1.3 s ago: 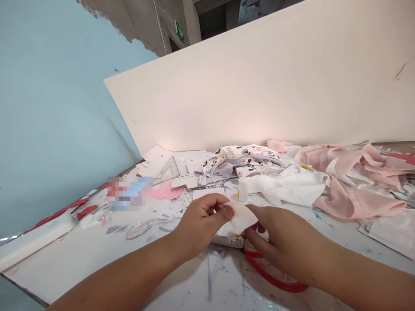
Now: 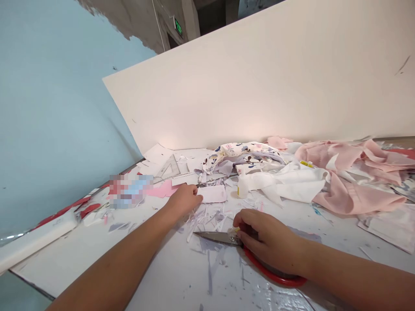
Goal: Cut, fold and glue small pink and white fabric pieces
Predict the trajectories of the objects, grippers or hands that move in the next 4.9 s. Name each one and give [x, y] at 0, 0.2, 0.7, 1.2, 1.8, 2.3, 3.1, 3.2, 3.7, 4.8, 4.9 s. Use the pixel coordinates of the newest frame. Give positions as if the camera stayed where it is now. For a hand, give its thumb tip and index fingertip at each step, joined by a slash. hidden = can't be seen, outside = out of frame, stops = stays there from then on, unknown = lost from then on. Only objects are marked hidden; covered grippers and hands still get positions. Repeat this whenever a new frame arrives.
small white fabric piece: [207, 194] [207, 194] [208, 190] [226, 202] [233, 206] [233, 206] [228, 203] [228, 204] [229, 208] [230, 201] [232, 203]
pale pink fabric rectangle: [216, 194] [216, 194] [216, 191] [239, 203] [245, 203] [245, 203] [239, 200] [238, 199] [239, 201] [242, 197] [243, 198]
left hand: [199, 199]/[192, 199] [199, 199]/[194, 199] [202, 186]/[194, 188] [217, 190]/[206, 195] [231, 201]/[225, 203] [231, 206]/[224, 200] [226, 202]/[220, 201] [227, 203]/[220, 203] [232, 208]/[226, 202] [229, 204]/[223, 196] [233, 206]/[226, 198]
right hand: [243, 231]/[237, 232] [242, 233]/[237, 237] [243, 233]/[239, 238] [240, 210]/[245, 190] [245, 205]/[254, 193] [245, 204]/[256, 193] [250, 202]/[257, 184] [245, 213]/[246, 194] [245, 222]/[239, 225] [249, 200]/[251, 192] [244, 206]/[249, 193]

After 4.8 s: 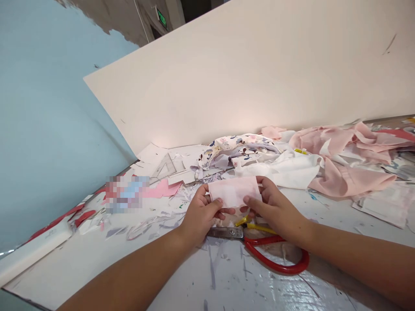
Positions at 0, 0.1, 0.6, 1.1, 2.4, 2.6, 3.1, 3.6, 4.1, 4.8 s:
small white fabric piece: [227, 195] [229, 197] [231, 197] [232, 198] [224, 197] [222, 195] [216, 189] [224, 197] [225, 200] [224, 203]
pale pink fabric rectangle: [238, 190] [239, 191] [243, 192] [243, 191] [240, 199] [237, 197] [240, 204] stops
translucent glue bottle with yellow label: [239, 171] [239, 171] [239, 171] [239, 171] [259, 170] [265, 171] [247, 175] [253, 171] [246, 173] [185, 169]
left hand: [226, 198]/[219, 190] [230, 200]/[223, 193] [233, 203]/[229, 196] [228, 199]/[227, 198] [220, 199]/[215, 193] [216, 195]/[212, 194] [217, 192]/[213, 188] [224, 203]/[226, 193] [225, 205]/[227, 196] [223, 208]/[230, 198]
right hand: [245, 193]/[247, 184] [241, 198]/[245, 185] [241, 200]/[249, 185] [242, 200]/[249, 187] [252, 174]/[257, 174] [258, 172]/[260, 171] [245, 183]/[244, 170] [254, 177]/[255, 157] [259, 165]/[248, 150] [216, 163]/[209, 151]

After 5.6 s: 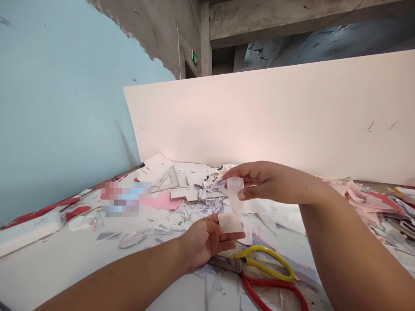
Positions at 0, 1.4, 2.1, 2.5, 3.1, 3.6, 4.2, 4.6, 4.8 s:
translucent glue bottle with yellow label: [236, 195] [220, 189] [220, 189] [220, 189] [220, 190] [219, 193] [218, 198] [221, 197] [223, 197]
left hand: [225, 234]/[234, 219] [207, 201]/[232, 212] stops
right hand: [239, 195]/[225, 182] [225, 187]/[215, 182] [225, 187]/[215, 182] [226, 189]/[216, 183] [224, 188]/[216, 183] [224, 190]/[214, 187] [226, 196]/[217, 195] [228, 196]/[220, 195] [228, 195]/[221, 193]

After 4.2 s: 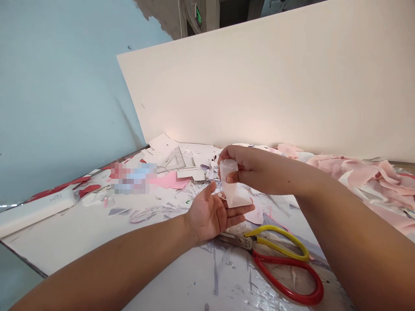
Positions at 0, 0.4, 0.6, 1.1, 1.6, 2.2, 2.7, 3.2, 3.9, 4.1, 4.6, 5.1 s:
translucent glue bottle with yellow label: [229, 177] [233, 176] [235, 176] [238, 175] [241, 175] [243, 173] [243, 172] [244, 170] [245, 168] [245, 168] [243, 160] [230, 176]
left hand: [217, 181]/[244, 192] [216, 182]/[244, 194] [216, 182]/[244, 194] [215, 183]/[243, 194] [215, 184]/[241, 195] [216, 185]/[240, 196] [217, 186]/[244, 199] [218, 186]/[245, 200] [219, 187]/[247, 202] [219, 187]/[247, 202] [219, 187]/[245, 201] [221, 183]/[243, 191]
right hand: [238, 175]/[228, 173] [241, 175]/[231, 174] [241, 173]/[233, 172] [244, 174]/[233, 171] [245, 172]/[237, 171] [246, 171]/[237, 168] [245, 170]/[240, 168] [246, 167]/[241, 167] [246, 166]/[242, 165] [247, 166]/[242, 165] [237, 162]/[239, 153] [230, 182]/[226, 168]

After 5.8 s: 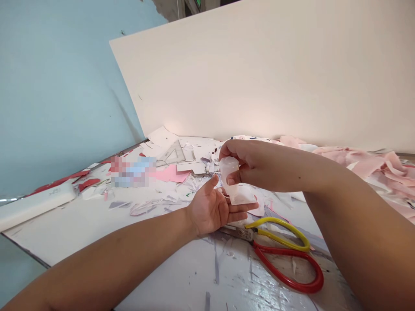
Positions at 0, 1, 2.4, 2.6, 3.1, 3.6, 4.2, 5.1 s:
translucent glue bottle with yellow label: [230, 174] [231, 174] [230, 174] [230, 174] [230, 172] [232, 170] [234, 168] [233, 162]
left hand: [221, 174]/[248, 184] [221, 174]/[250, 187] [220, 176]/[250, 190] [221, 176]/[250, 190] [221, 177]/[251, 193] [224, 181]/[250, 193] [236, 201]/[247, 195] [237, 203]/[250, 197]
right hand: [238, 173]/[229, 170] [240, 169]/[235, 170] [240, 168]/[232, 166] [238, 168]/[230, 164] [240, 167]/[233, 164] [239, 163]/[234, 160] [238, 163]/[236, 159] [231, 168]/[233, 154]

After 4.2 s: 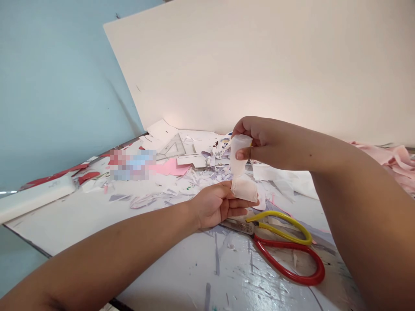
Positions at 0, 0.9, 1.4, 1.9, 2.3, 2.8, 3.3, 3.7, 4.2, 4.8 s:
small white fabric piece: [245, 190] [246, 192] [245, 191] [244, 187] [225, 173] [225, 174] [223, 172] [224, 174] [224, 173] [216, 160]
pale pink fabric rectangle: [261, 203] [261, 203] [261, 203] [261, 203] [261, 203] [261, 203] [261, 203] [261, 203] [250, 202] [263, 201]
translucent glue bottle with yellow label: [241, 153] [239, 147] [396, 6] [309, 131] [298, 183] [312, 188] [325, 174] stops
left hand: [238, 193]/[251, 187] [239, 195]/[253, 189] [240, 194]/[254, 189] [237, 196]/[244, 187] [223, 182]/[223, 174] [223, 183]/[224, 172] [221, 182]/[222, 170] [222, 182]/[224, 170] [221, 182]/[223, 170] [211, 164]/[213, 161]
right hand: [242, 153]/[240, 148] [235, 158]/[236, 144] [413, 15]/[408, 31] [272, 156]/[275, 158] [288, 198]/[291, 189] [289, 199]/[305, 199] [308, 189]/[325, 159] [289, 207]/[265, 200] [239, 182]/[240, 181] [264, 185]/[243, 183]

